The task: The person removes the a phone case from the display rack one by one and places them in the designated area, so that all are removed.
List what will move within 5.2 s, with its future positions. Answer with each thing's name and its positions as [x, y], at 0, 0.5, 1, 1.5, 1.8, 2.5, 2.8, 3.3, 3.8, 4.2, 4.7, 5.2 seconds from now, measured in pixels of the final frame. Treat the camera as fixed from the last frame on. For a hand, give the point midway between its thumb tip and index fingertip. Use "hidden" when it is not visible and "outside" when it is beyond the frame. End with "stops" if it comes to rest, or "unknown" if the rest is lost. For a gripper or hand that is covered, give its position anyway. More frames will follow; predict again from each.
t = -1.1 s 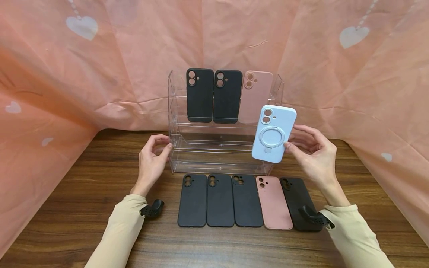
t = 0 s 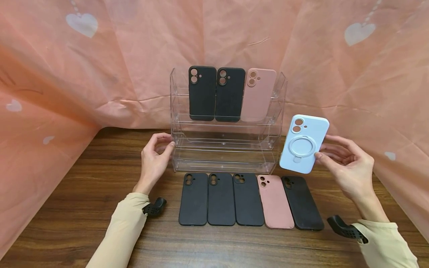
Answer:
light blue phone case with ring stand: [304, 144] [308, 152] [317, 163] [327, 173] [328, 178] [340, 188] [341, 196] [335, 204] [333, 204] [332, 204] [331, 205] [326, 201]
left hand: [177, 139] [177, 140] [176, 139] [176, 140] [176, 140] [176, 140] [176, 140] [176, 140] [176, 140] [176, 140] [176, 139] [176, 123]
right hand: [325, 147] [329, 155] [338, 164] [348, 173] [350, 177] [362, 184] [360, 190] [351, 198] unknown

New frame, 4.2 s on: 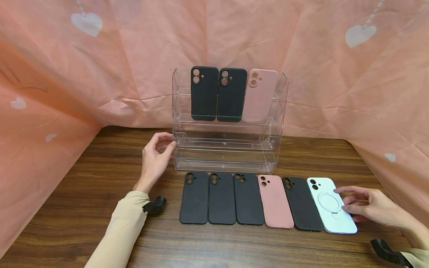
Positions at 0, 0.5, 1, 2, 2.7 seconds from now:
left hand: [178, 139] [178, 138] [178, 123] [192, 92] [198, 96]
right hand: [342, 200] [340, 202] [335, 176] [296, 143] [287, 137]

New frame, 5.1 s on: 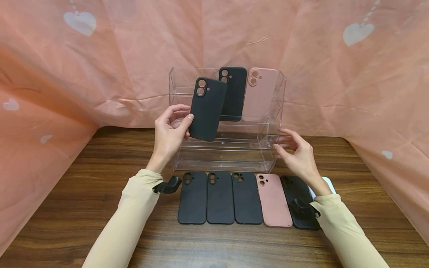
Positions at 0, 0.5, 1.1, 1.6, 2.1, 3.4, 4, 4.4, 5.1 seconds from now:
black phone case: hidden [203, 123] [201, 143] [190, 158] [179, 176] [163, 190] [153, 195] [163, 197] [165, 197]

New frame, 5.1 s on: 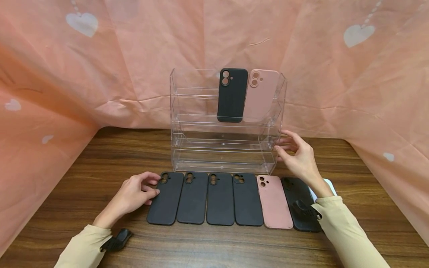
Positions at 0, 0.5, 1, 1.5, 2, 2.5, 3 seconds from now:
left hand: [164, 186] [163, 185] [164, 184] [166, 169] [191, 134] [212, 112] [224, 103]

